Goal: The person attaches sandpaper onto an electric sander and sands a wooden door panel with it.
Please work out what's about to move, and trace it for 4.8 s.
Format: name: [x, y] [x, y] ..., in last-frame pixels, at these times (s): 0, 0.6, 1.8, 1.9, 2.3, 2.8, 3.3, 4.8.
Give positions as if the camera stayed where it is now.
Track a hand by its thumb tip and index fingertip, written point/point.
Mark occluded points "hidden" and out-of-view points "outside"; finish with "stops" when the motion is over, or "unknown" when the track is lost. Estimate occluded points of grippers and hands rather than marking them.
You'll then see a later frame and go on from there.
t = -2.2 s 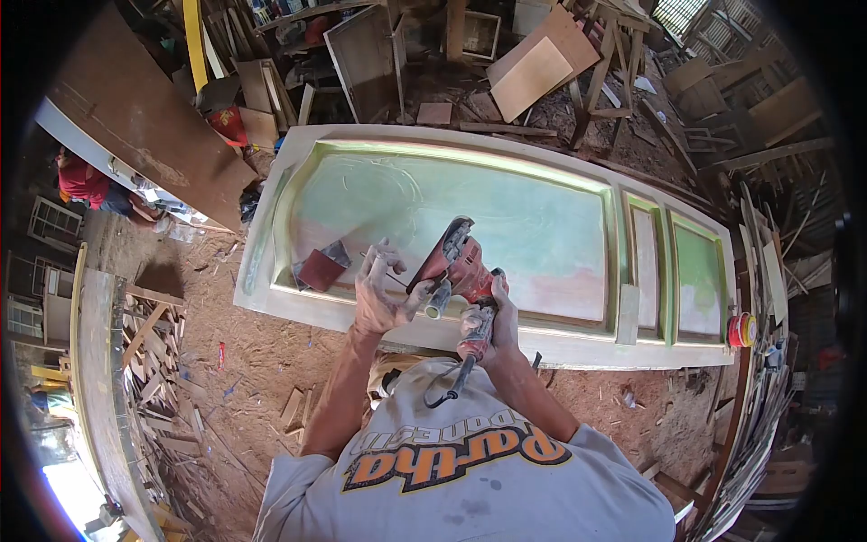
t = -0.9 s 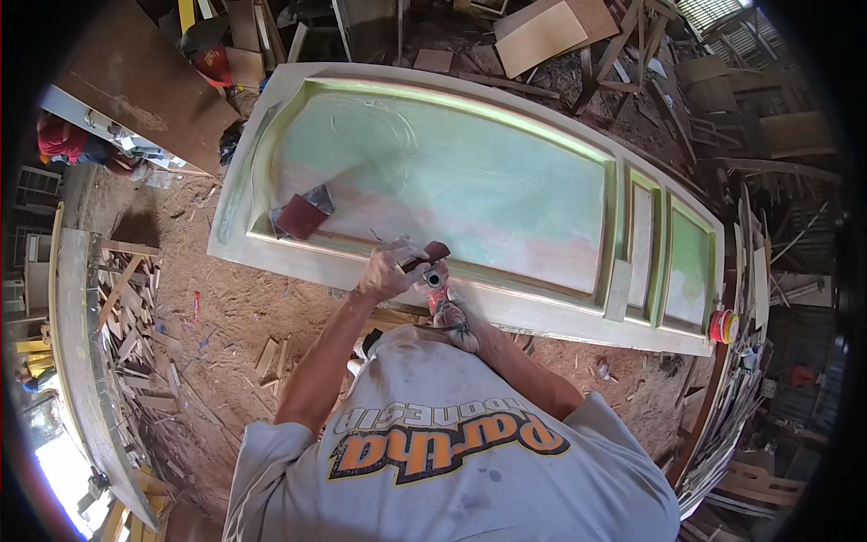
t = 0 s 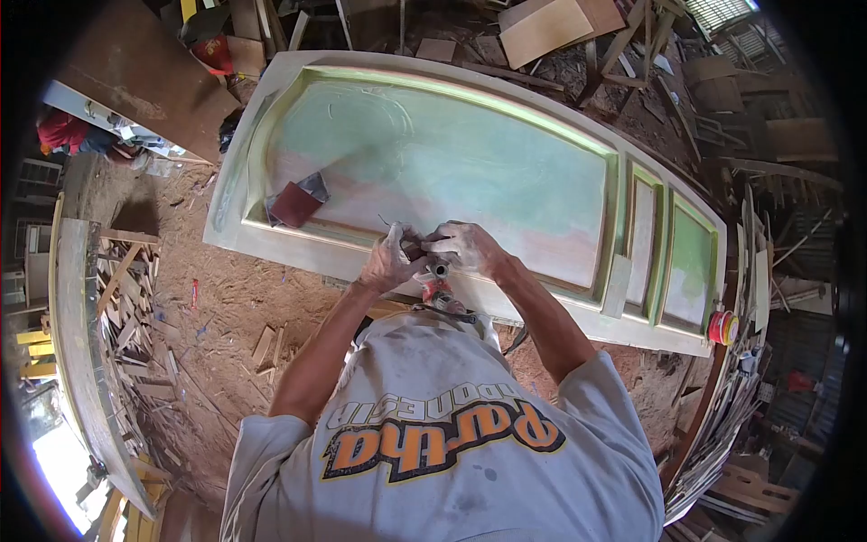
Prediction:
left hand: [431, 258]/[414, 230] [404, 261]/[411, 239] [416, 256]/[416, 232] [406, 248]/[414, 232] [400, 245]/[414, 239] [404, 248]/[418, 237] [422, 252]/[425, 235] [425, 240]/[415, 211]
right hand: [441, 257]/[429, 250] [450, 260]/[433, 248] [453, 260]/[437, 242] [452, 259]/[436, 242] [452, 256]/[435, 241] [451, 268]/[433, 240] [452, 261]/[442, 246] [464, 240]/[446, 235]

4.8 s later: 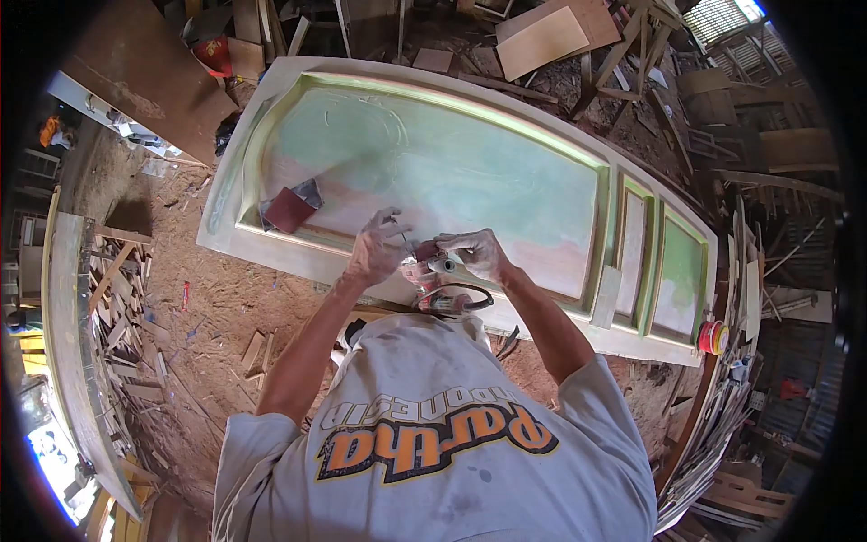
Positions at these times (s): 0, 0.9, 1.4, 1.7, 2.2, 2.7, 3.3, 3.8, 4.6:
left hand: [417, 248]/[408, 220] [421, 259]/[412, 236] [418, 257]/[396, 239] [422, 255]/[403, 248] [423, 258]/[405, 255] [406, 279]/[392, 246] [381, 242]/[389, 227] [397, 272]/[392, 233] [422, 286]/[429, 252]

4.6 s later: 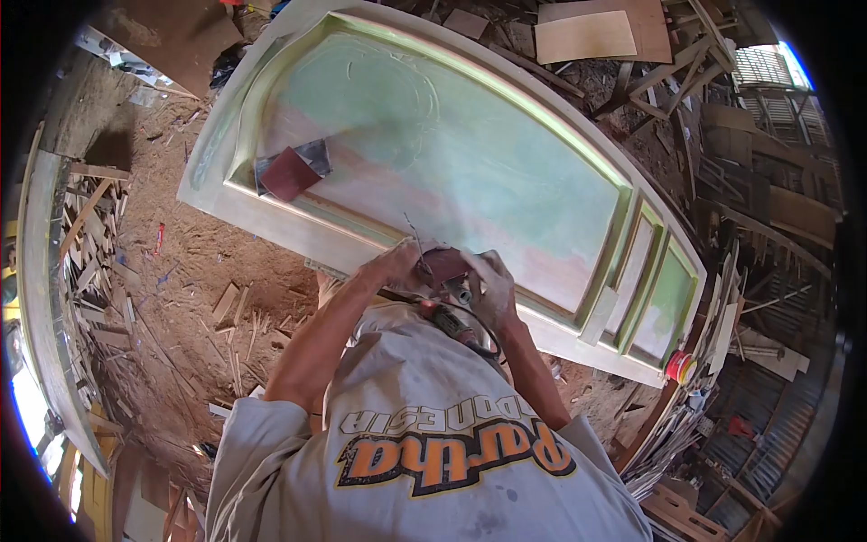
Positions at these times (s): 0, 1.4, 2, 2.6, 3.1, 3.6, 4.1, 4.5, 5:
red and black electric sander: [448, 291] [430, 306] [443, 306] [443, 308] [444, 302] stops
left hand: [435, 291]/[448, 254] [426, 300]/[449, 266] [435, 300]/[456, 270] [444, 281]/[455, 269] [449, 272]/[456, 265] [441, 266]/[439, 219] [442, 265]/[447, 198] [438, 269]/[438, 209] [434, 269]/[443, 213]
right hand: [473, 269]/[469, 256] [454, 297]/[451, 257] [474, 300]/[467, 264] [472, 297]/[460, 270] [475, 286]/[466, 266] stops

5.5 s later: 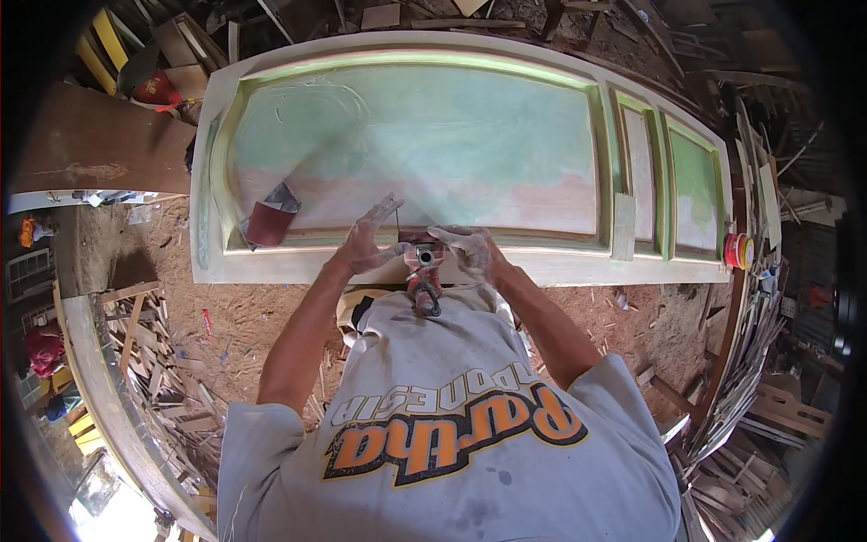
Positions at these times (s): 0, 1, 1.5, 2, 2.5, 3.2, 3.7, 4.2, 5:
left hand: [407, 250]/[400, 200] [384, 225]/[395, 211] [390, 230]/[399, 214] [395, 247]/[412, 229] [405, 249]/[411, 232] [406, 268]/[400, 235] [408, 269]/[400, 246] [416, 269]/[381, 232] [272, 229]/[246, 206]
right hand: [459, 246]/[429, 229] [454, 243]/[427, 228] [456, 245]/[426, 227] [454, 243]/[427, 228] [465, 249]/[430, 229] [443, 245]/[431, 229] [442, 249]/[427, 231] [441, 253]/[425, 229] [425, 280]/[415, 281]

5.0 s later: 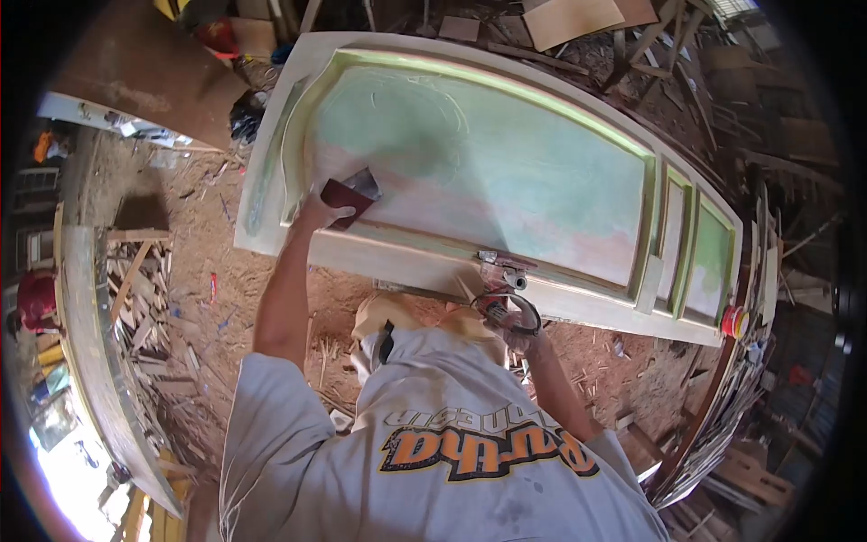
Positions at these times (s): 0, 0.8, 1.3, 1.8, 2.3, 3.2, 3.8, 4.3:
red and black electric sander: [501, 282] [550, 289] [567, 241] [554, 224] [565, 229] [558, 218] [544, 217] [527, 198]
bunch of spare sandpaper sheets: [349, 198] [387, 239] [371, 266] [419, 235] [651, 289] [677, 265] stops
dark red sandpaper strip: [504, 257] [525, 278] hidden hidden hidden hidden hidden hidden
left hand: [347, 214]/[321, 182] [367, 270]/[373, 263] [371, 293]/[368, 281] [421, 259]/[393, 234] [547, 278]/[527, 251] [403, 264]/[385, 266] [362, 239]/[347, 234] [395, 235]/[354, 215]
right hand: [503, 300]/[487, 298] [555, 318]/[575, 293] [566, 258]/[590, 229] [544, 249]/[590, 220] [655, 292]/[665, 291] [562, 232]/[555, 215] [559, 232]/[552, 218] [516, 195]/[540, 167]

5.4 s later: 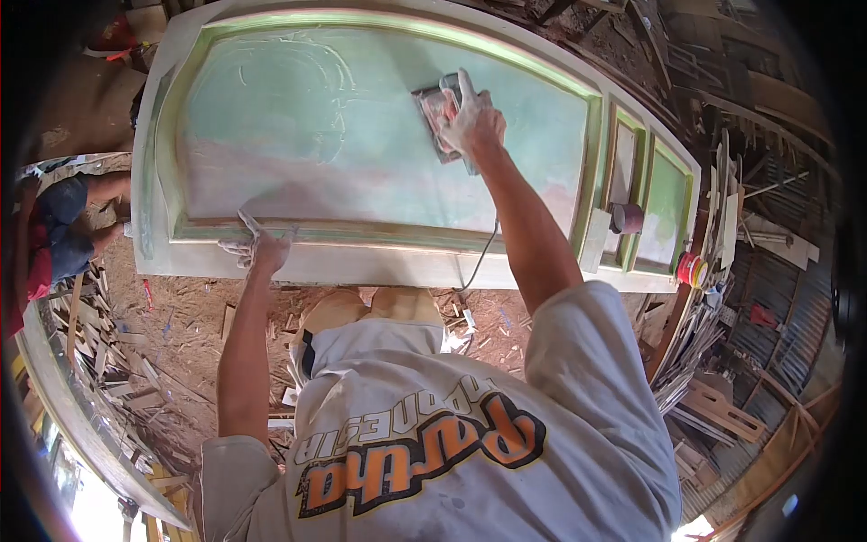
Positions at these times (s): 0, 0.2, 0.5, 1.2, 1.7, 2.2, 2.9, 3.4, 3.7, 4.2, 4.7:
red and black electric sander: [448, 118] [441, 137] [438, 185] [463, 191] [527, 140] [518, 184] [368, 157] [284, 115] [277, 122] [286, 146] [290, 120]
left hand: [300, 230]/[247, 211] [294, 227]/[239, 212] [299, 225]/[252, 205] [398, 195]/[402, 154] [436, 187]/[447, 151] [368, 194]/[371, 157] [248, 198]/[227, 175] [231, 198]/[208, 177] stops
right hand: [441, 116]/[464, 71] [435, 139]/[455, 91] [437, 194]/[453, 149] [466, 211]/[484, 160] [522, 140]/[549, 107] [513, 192]/[537, 158] [373, 174]/[386, 122] [287, 114]/[289, 63] [284, 124]/[284, 69] [302, 151]/[299, 108] [294, 115]/[300, 68]

